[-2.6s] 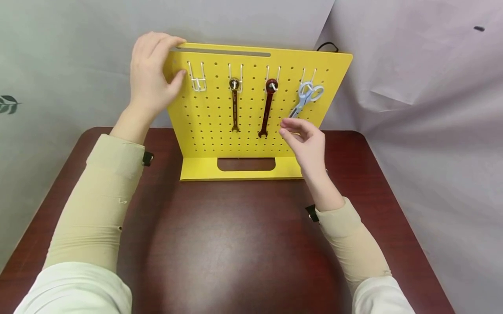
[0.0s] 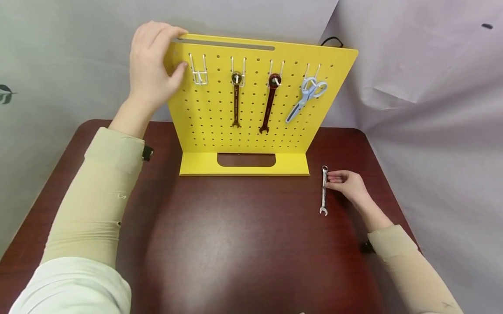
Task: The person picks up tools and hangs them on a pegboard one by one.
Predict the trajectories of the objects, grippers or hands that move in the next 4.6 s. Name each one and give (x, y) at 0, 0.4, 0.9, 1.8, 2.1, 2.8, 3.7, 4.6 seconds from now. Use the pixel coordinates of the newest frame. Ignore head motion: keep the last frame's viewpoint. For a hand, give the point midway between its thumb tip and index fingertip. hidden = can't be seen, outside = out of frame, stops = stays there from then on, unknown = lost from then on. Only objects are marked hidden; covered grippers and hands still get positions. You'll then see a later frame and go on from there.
silver combination wrench: (324, 190) (324, 190) (327, 190) (334, 190) (335, 190) (334, 188) (308, 171) (257, 149)
right hand: (325, 180) (325, 181) (324, 181) (327, 183) (326, 183) (327, 181) (300, 162) (249, 140)

